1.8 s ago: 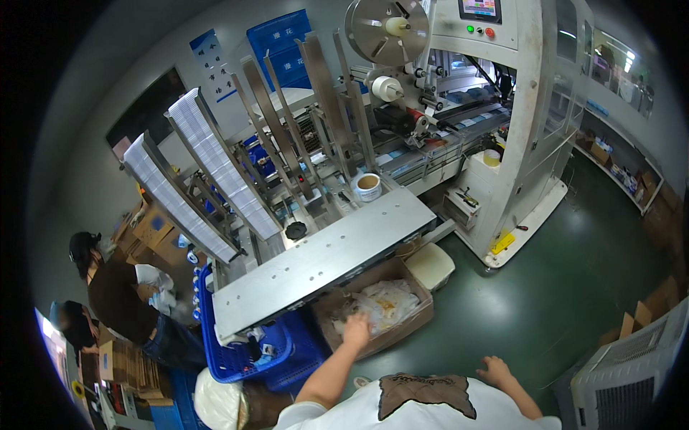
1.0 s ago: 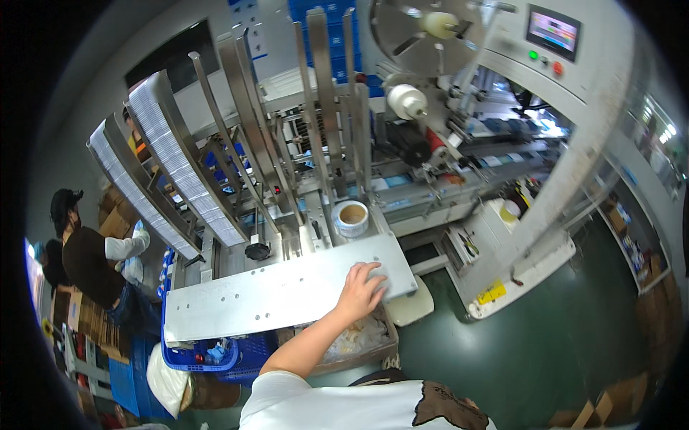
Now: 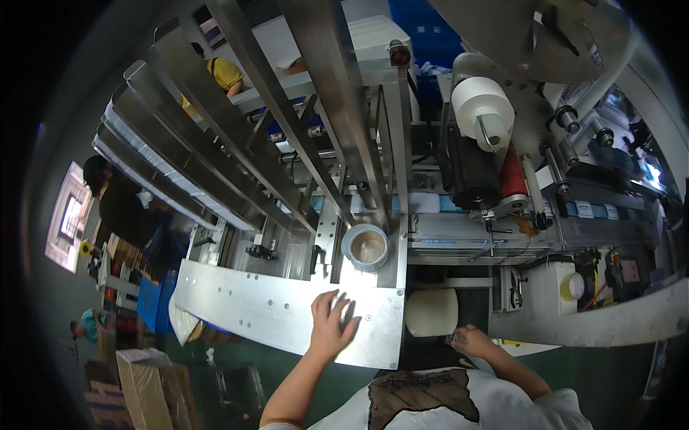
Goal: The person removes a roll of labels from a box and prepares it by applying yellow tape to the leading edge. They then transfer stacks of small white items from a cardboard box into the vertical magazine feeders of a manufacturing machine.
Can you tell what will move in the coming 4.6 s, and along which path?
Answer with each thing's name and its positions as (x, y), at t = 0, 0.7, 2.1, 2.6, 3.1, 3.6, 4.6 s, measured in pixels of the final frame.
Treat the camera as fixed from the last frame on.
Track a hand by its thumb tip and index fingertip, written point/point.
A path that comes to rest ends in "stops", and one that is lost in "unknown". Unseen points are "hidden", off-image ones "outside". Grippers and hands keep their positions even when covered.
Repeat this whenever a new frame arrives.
left hand: (356, 320)/(347, 301) (248, 305)/(227, 315) (243, 302)/(225, 312) (241, 303)/(224, 309) (370, 326)/(359, 313) (482, 369)/(479, 358) (590, 429)/(592, 423)
right hand: (452, 344)/(456, 332) (463, 340)/(464, 328) (474, 350)/(475, 349) (473, 355)/(476, 355) (469, 412)/(471, 413) outside outside

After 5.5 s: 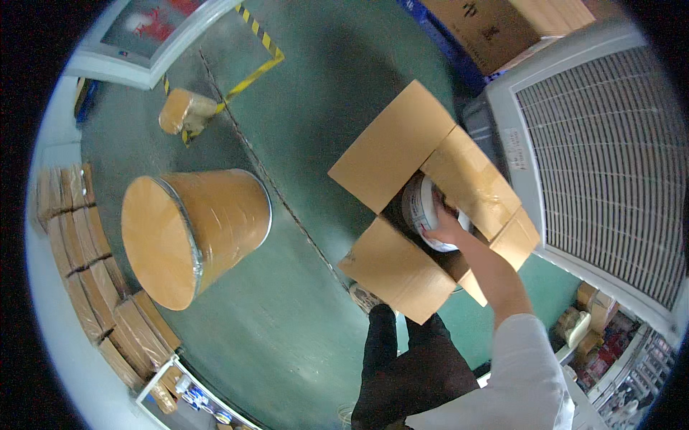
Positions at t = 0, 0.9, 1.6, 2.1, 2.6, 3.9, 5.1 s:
large white roll of blue-printed labels: (435, 212) outside outside (639, 398) hidden hidden (669, 333)
small strip of red tape: hidden hidden (603, 421) (629, 394) (651, 366) (667, 325) (663, 333)
left hand: (352, 405)/(349, 405) outside (602, 429)/(612, 404) (629, 397)/(640, 378) (648, 363)/(655, 347) (667, 321)/(665, 317) (661, 328)/(661, 322)
right hand: (425, 237)/(436, 195) outside outside/(606, 413) (628, 401)/(632, 398) (649, 368)/(649, 370) (667, 326)/(666, 328) (663, 332)/(661, 335)

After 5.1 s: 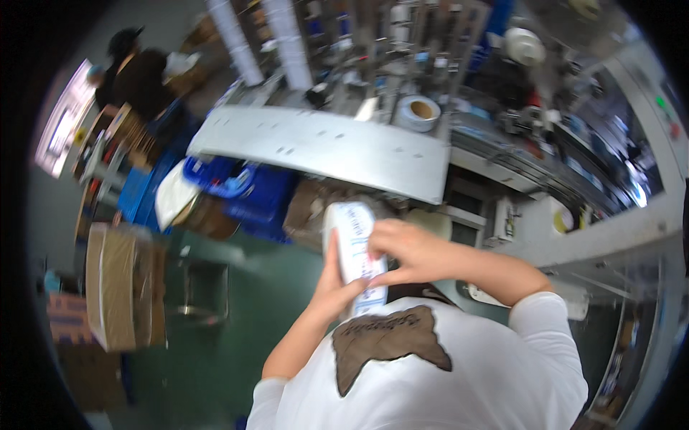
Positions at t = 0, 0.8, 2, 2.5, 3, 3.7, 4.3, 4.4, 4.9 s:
large white roll of blue-printed labels: (355, 257) (374, 258) (391, 268) (394, 261) (396, 253) (401, 254) (402, 258) stops
small strip of red tape: (370, 256) hidden (420, 247) (438, 238) hidden hidden hidden hidden hidden
left hand: (369, 281)/(334, 230) (373, 271)/(358, 229) (388, 279)/(389, 232) (387, 278)/(390, 230) (382, 268)/(392, 226) (389, 267)/(397, 225) (400, 276)/(397, 232) (400, 275)/(396, 234) (397, 281)/(394, 239)
right hand: (376, 282)/(381, 258) (383, 272)/(385, 260) (424, 246)/(424, 249) (449, 245)/(446, 240) (612, 236)/(615, 235) (481, 223)/(482, 214) (423, 263)/(420, 254) (421, 265)/(418, 257) (420, 276)/(418, 266)

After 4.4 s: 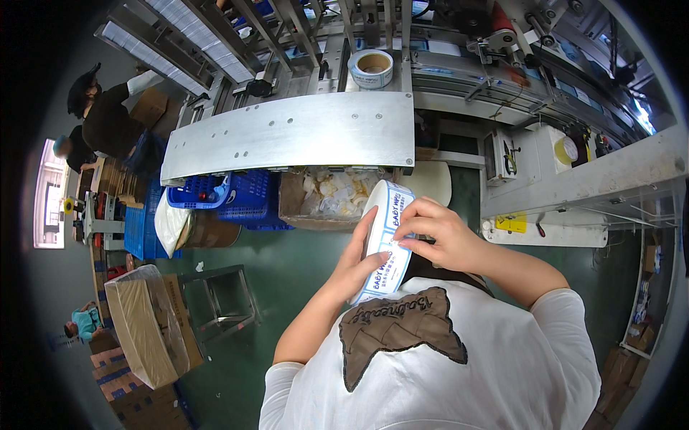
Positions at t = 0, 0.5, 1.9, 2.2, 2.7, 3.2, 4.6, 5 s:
large white roll of blue-printed labels: (383, 241) (382, 246) (382, 244) (380, 242) (380, 240) (379, 241) (400, 232) (400, 230)
left hand: (384, 259)/(377, 210) (384, 266)/(375, 217) (395, 267)/(385, 215) (392, 263)/(381, 214) (393, 253)/(382, 213) (392, 255)/(380, 213) (399, 244)/(395, 202) (399, 238)/(393, 198)
right hand: (405, 246)/(400, 238) (405, 258)/(401, 248) (414, 254)/(413, 244) (415, 255)/(409, 244) (410, 248)/(404, 238) (413, 257)/(410, 250) (629, 183)/(634, 191) (472, 212)/(477, 188)

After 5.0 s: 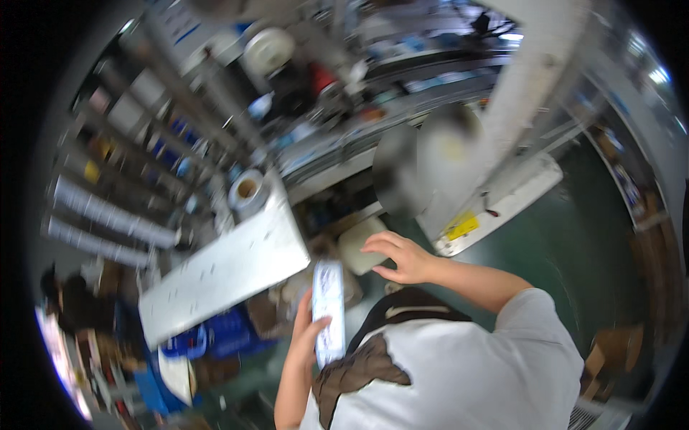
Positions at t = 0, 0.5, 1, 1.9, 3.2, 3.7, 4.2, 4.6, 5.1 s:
large white roll of blue-printed labels: (328, 314) (309, 297) (272, 274) (270, 261) (242, 267) stops
left hand: (328, 322)/(312, 290) (293, 285)/(303, 259) (198, 268)/(252, 239) (241, 313)/(222, 299) (286, 292)/(256, 259) stops
right hand: (377, 268)/(366, 249) (315, 301)/(306, 324) (279, 262)/(233, 265) (273, 250)/(288, 194) (294, 279)/(282, 240) (293, 273)/(281, 240) (290, 274)/(284, 245) (291, 261)/(285, 243) (282, 246)/(281, 241)

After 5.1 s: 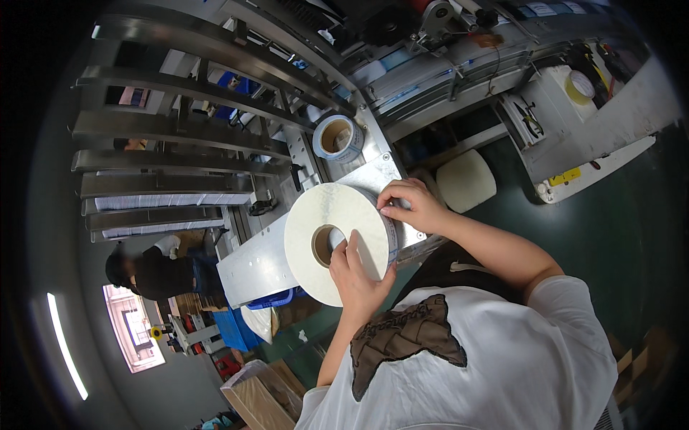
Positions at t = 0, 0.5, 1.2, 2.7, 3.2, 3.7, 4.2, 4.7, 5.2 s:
large white roll of blue-printed labels: (337, 244) (337, 243) (338, 244) (337, 243) (337, 244) (337, 243) (329, 243) (315, 250) (315, 250)
single blue and white label: hidden hidden (406, 251) (442, 176) (386, 176) (380, 151) (417, 137) (449, 143) (460, 165)
right hand: (386, 214)/(385, 207) (392, 216)/(394, 209) (426, 263)/(428, 260) (457, 235)/(458, 201) (398, 249)/(390, 196) (403, 211)/(395, 173) (425, 207)/(426, 161) (431, 200)/(437, 173) (477, 170)/(480, 158)

